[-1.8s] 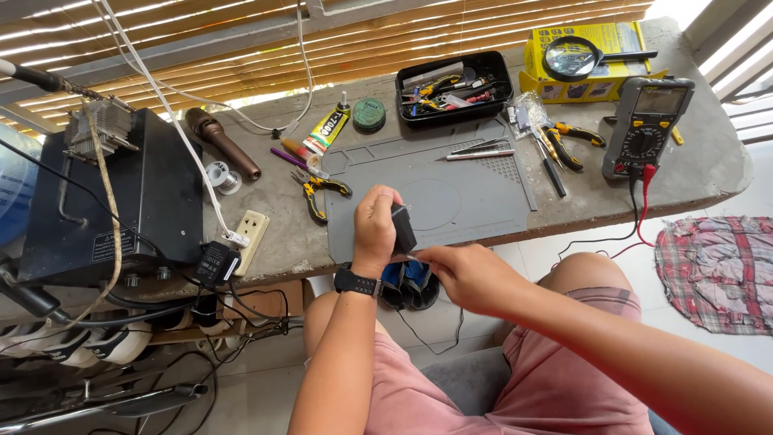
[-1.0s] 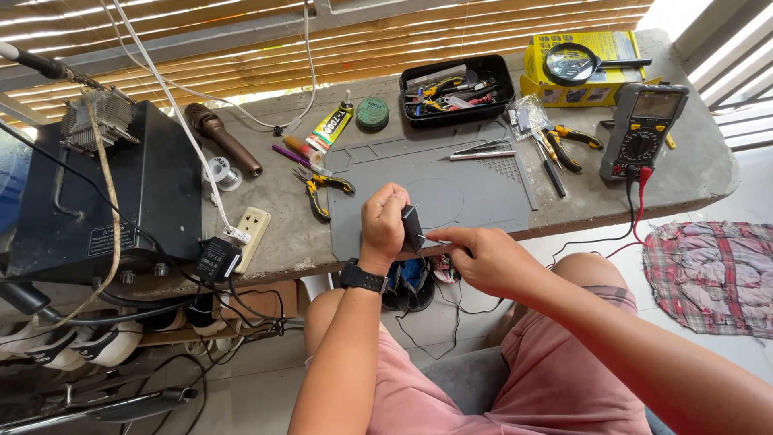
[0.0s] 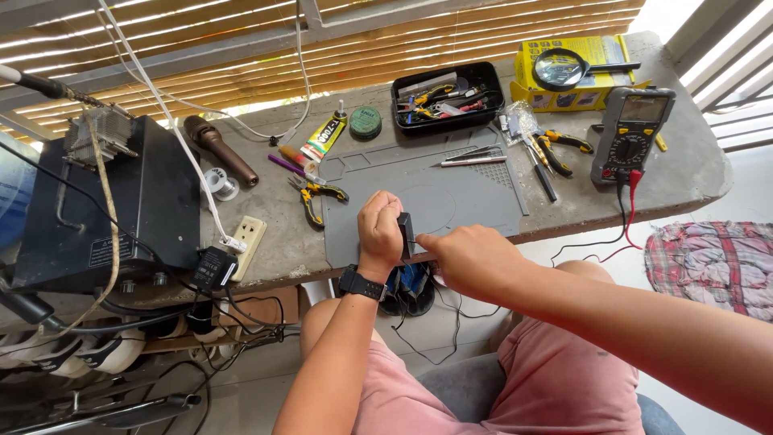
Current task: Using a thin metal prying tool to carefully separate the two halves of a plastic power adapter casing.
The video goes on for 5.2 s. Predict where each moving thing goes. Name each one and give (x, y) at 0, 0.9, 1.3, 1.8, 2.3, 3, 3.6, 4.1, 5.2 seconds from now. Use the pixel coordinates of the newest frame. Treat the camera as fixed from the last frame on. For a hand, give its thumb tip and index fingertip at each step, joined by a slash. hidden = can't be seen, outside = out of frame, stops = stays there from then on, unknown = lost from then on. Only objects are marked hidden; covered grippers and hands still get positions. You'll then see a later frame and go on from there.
black plastic power adapter: (406, 234) (400, 235) (394, 239) (385, 231) (396, 232) (385, 236) (386, 237) (391, 236) (391, 234)
thin metal prying tool: (424, 253) (422, 252) (417, 253) (413, 249) (414, 254) (406, 257) stops
left hand: (393, 208)/(398, 217) (393, 207)/(401, 217) (393, 207)/(402, 219) (374, 199)/(382, 211) (387, 205)/(396, 214) (381, 203)/(390, 217) (383, 204)/(394, 217) stops
right hand: (446, 258)/(418, 242) (441, 249)/(423, 250) (431, 251)/(421, 260) (432, 252)/(407, 242) (441, 257)/(410, 246) (423, 246)/(419, 254) (425, 254)/(411, 259) (436, 253)/(412, 256) (425, 263)/(403, 267)

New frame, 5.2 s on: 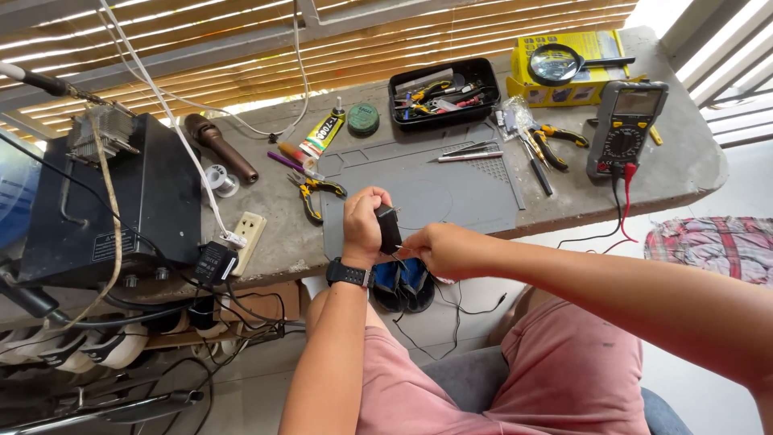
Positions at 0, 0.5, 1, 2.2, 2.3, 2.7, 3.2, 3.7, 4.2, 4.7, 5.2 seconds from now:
black plastic power adapter: (388, 228) (391, 228) (390, 227) (365, 211) (367, 215) (382, 220) (390, 221) (397, 228) stops
left hand: (381, 200)/(393, 209) (382, 200)/(392, 209) (380, 198)/(392, 206) (354, 177)/(369, 191) (356, 180)/(372, 193) (367, 179)/(382, 196) (380, 183)/(389, 199) (397, 195)/(407, 204) (396, 196)/(407, 206) (396, 196)/(404, 205) (391, 196)/(399, 208)
right hand: (421, 257)/(399, 261) (436, 260)/(414, 240) (432, 259)/(420, 241) (421, 239)/(407, 234) (419, 241)/(405, 236) (430, 247)/(412, 240) (437, 250)/(420, 243) (436, 253)/(419, 248) (429, 258)/(415, 258) (431, 250)/(426, 255) (429, 249)/(413, 250)

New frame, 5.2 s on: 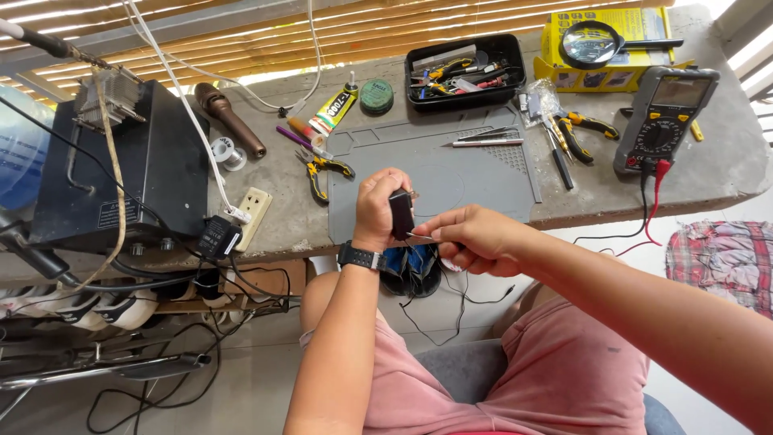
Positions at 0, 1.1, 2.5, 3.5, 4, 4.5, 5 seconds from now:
black plastic power adapter: (401, 214) (408, 211) (400, 191) (399, 203) stops
left hand: (400, 179)/(407, 192) (404, 181)/(413, 188) (404, 179)/(395, 157) (398, 188)/(397, 171) stops
right hand: (435, 236)/(419, 236) (453, 251)/(426, 233) (439, 212)/(431, 208) (445, 235)/(420, 229) (444, 233)/(419, 227) (436, 231)/(417, 229) (437, 237)/(420, 228)

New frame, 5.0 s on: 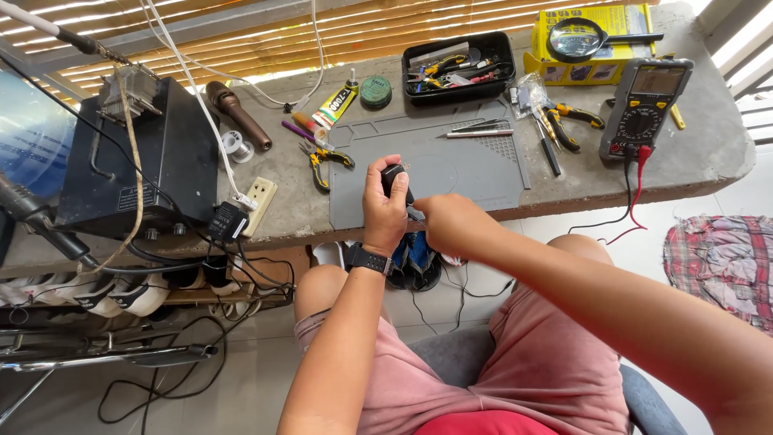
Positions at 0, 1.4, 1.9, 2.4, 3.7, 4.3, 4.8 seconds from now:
left hand: (400, 173)/(396, 158) (382, 175)/(389, 155) (382, 191)/(385, 158) (381, 190)/(382, 167) (383, 172)/(380, 162) (378, 174)/(374, 163) (377, 175)/(372, 164)
right hand: (433, 218)/(417, 212) (434, 213)/(434, 211) (431, 218)/(422, 220) (425, 226)/(417, 226) (423, 224)/(408, 209) (416, 226)/(403, 212) (417, 227)/(403, 216)

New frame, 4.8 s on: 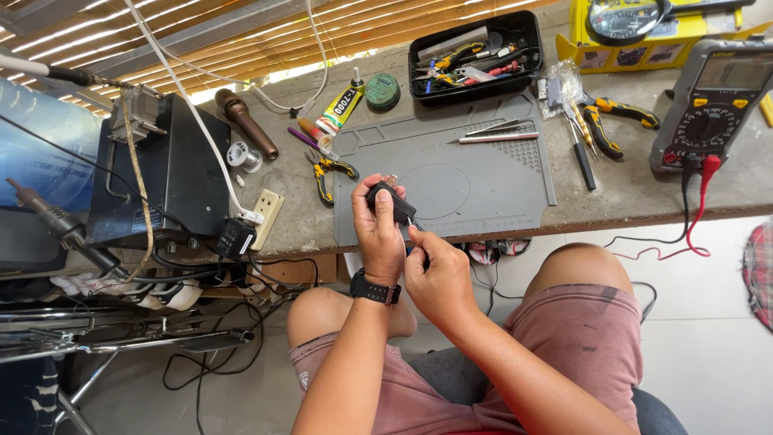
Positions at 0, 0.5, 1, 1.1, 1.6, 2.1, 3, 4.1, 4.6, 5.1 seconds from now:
left hand: (379, 193)/(375, 179) (374, 191)/(371, 177) (389, 189)/(375, 169) (398, 193)/(377, 169) (400, 198)/(374, 172) (401, 213)/(373, 173) (395, 218)/(371, 173) (395, 217)/(373, 174) (395, 220)/(372, 176) (401, 215)/(374, 170)

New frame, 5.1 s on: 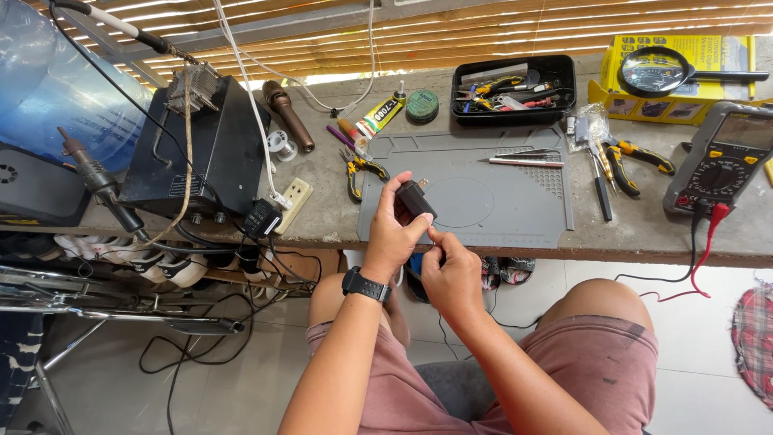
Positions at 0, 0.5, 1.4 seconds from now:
left hand: (429, 218)/(409, 173) (432, 217)/(405, 177) (412, 197)/(407, 172)

